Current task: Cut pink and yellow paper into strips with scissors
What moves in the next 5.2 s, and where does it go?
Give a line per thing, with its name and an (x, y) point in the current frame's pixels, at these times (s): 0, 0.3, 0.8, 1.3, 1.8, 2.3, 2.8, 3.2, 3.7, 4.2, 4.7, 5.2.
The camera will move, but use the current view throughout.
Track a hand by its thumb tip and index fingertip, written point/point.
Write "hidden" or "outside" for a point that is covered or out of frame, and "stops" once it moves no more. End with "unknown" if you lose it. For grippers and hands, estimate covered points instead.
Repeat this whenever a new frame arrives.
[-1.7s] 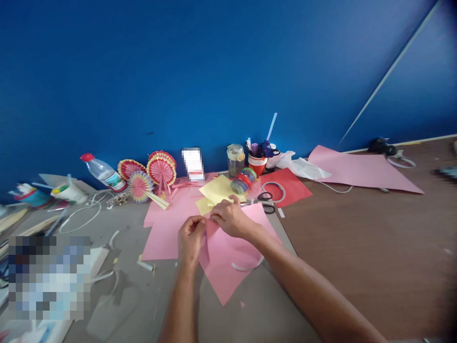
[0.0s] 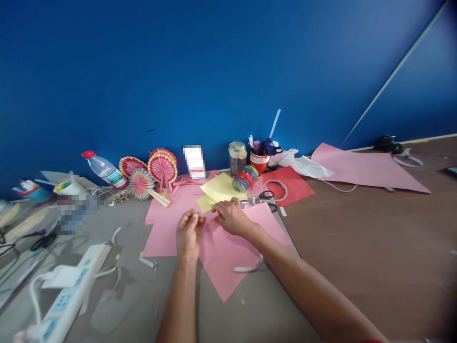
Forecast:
pink paper sheet with taped edge: (248, 235) (247, 238) (244, 243) (241, 244) (240, 244) (239, 242) (238, 242) (238, 243) (241, 249) stops
square yellow paper sheet: (221, 188) (221, 188) (221, 188) (221, 188) (221, 188) (221, 188) (221, 188) (221, 188) (220, 190) (216, 190) (212, 198) (249, 172)
rectangular yellow paper strip: (206, 203) (206, 203) (206, 203) (206, 203) (206, 203) (206, 203) (206, 203) (206, 203) (206, 203) (206, 203) (214, 212) (209, 212)
left hand: (199, 213)/(195, 212) (197, 214)/(193, 213) (189, 212)/(193, 225) (196, 213)/(195, 220) (188, 214)/(192, 228) (193, 214)/(195, 214) (206, 221)/(207, 225) (204, 222)/(206, 227) (202, 222)/(204, 230) (194, 218)/(195, 212) (196, 213)/(200, 207) (194, 216)/(189, 209)
right hand: (217, 216)/(213, 213) (217, 216)/(213, 211) (217, 217)/(212, 214) (216, 217)/(213, 214) (217, 217)/(213, 215) (217, 215)/(213, 212) (215, 217)/(212, 211) (222, 211)/(217, 206) (233, 202)/(229, 198) (230, 199)/(227, 204) (239, 198)/(234, 201) (264, 178)/(262, 177)

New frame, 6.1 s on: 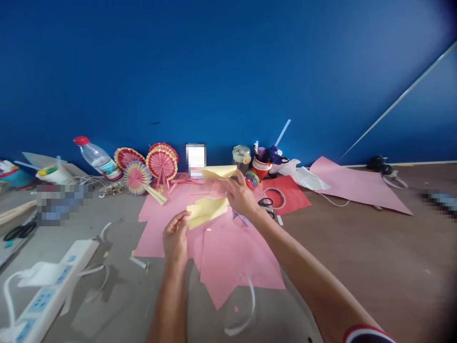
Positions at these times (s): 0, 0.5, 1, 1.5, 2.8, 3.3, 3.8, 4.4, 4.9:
square yellow paper sheet: (218, 172) (211, 194) stops
rectangular yellow paper strip: (207, 212) (207, 220) (224, 220) (229, 240) (228, 239) (231, 245) (232, 249) (231, 222) (210, 228)
left hand: (188, 216)/(189, 213) (186, 219)/(185, 217) (196, 219)/(196, 216) (210, 235)/(212, 234) (208, 238)/(212, 223) (207, 241)/(209, 233) (207, 235)/(202, 251) (189, 231)/(210, 220) (210, 216)/(207, 212)
right hand: (230, 191)/(225, 179) (227, 205)/(220, 200) (242, 218)/(238, 204) (249, 234)/(245, 218) (251, 241)/(239, 231) (256, 235)/(254, 218) (256, 229)/(251, 220) (260, 227)/(258, 218) (267, 212)/(258, 206)

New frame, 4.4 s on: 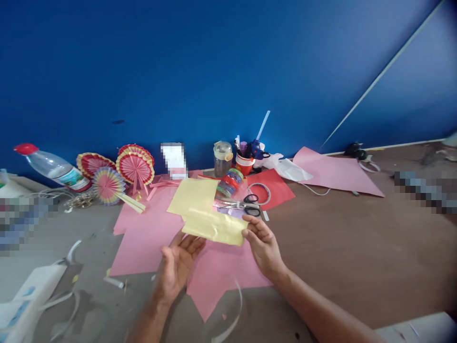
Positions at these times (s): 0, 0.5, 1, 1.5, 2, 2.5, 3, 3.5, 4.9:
rectangular yellow paper strip: (214, 227) (191, 237) (198, 236) (194, 234) (190, 236) (191, 235) (191, 235) (192, 235) (197, 238)
black-handled scissors: (244, 205) (241, 204) (240, 205) (227, 218) (207, 225) stops
left hand: (163, 247)/(191, 228) (189, 225)/(186, 220) (193, 222)/(193, 217) (189, 219)/(189, 216) (190, 221)/(189, 219) (191, 221)/(191, 218) (191, 223)/(189, 217) (192, 223)/(189, 217) (197, 224)/(196, 219)
right hand: (243, 230)/(242, 220) (250, 212)/(241, 206) (255, 207)/(247, 204) (229, 228)/(221, 217) (215, 238)/(207, 233) (214, 236)/(206, 231) stops

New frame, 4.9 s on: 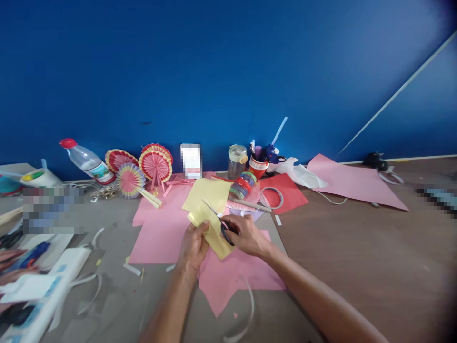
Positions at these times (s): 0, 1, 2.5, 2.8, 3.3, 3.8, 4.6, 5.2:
rectangular yellow paper strip: (212, 233) (212, 231) (210, 216) (214, 215) (232, 219) (230, 236) (229, 241) (228, 240)
black-handled scissors: (221, 221) (234, 208) hidden (259, 198) stops
left hand: (213, 221)/(210, 216) (209, 220)/(206, 215) (208, 219)/(206, 220) (210, 218)/(209, 221) (198, 217)/(201, 217) (208, 233)/(205, 225) (207, 243)/(212, 242) (206, 242)/(211, 235)
right hand: (228, 231)/(220, 225) (239, 218)/(232, 208) unknown

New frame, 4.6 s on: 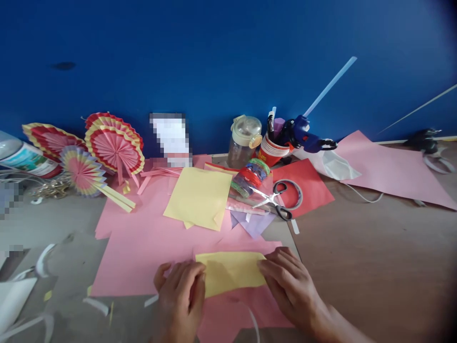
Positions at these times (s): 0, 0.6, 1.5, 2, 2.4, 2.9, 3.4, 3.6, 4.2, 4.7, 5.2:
rectangular yellow paper strip: (231, 272) (229, 265) (228, 263) stops
left hand: (198, 273)/(206, 271) (197, 268)/(204, 258) (197, 266)/(204, 252) (197, 265)/(204, 252) stops
right hand: (270, 269)/(256, 268) (268, 260)/(250, 257) (265, 259)/(248, 256) (263, 259)/(245, 254) (263, 260)/(243, 251) (263, 259)/(242, 250) (262, 259)/(242, 250) (261, 258)/(243, 251) (262, 257)/(245, 251) (261, 254)/(249, 250) (265, 251)/(257, 255)

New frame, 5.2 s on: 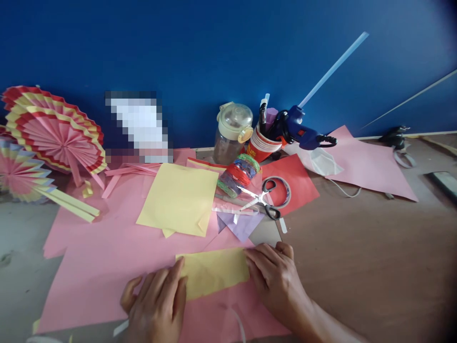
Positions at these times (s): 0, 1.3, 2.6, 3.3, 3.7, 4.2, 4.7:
pink paper sheet with taped edge: (227, 297) (227, 297) (234, 318) (231, 316) (233, 311) stops
rectangular yellow paper strip: (213, 272) (212, 278) (208, 276) (214, 269) (216, 262) (208, 259) (207, 259)
left hand: (179, 275)/(185, 259) (165, 281)/(184, 263) (178, 296)/(182, 276) (197, 295)/(211, 281) (196, 289)/(213, 270) (206, 293)/(202, 256) (200, 300)/(187, 257)
right hand: (254, 257)/(245, 261) (257, 261)/(244, 257) (250, 278)/(249, 245) (249, 253)/(236, 246) (262, 233)/(246, 225) (216, 307)/(210, 269) (230, 300)/(227, 259)

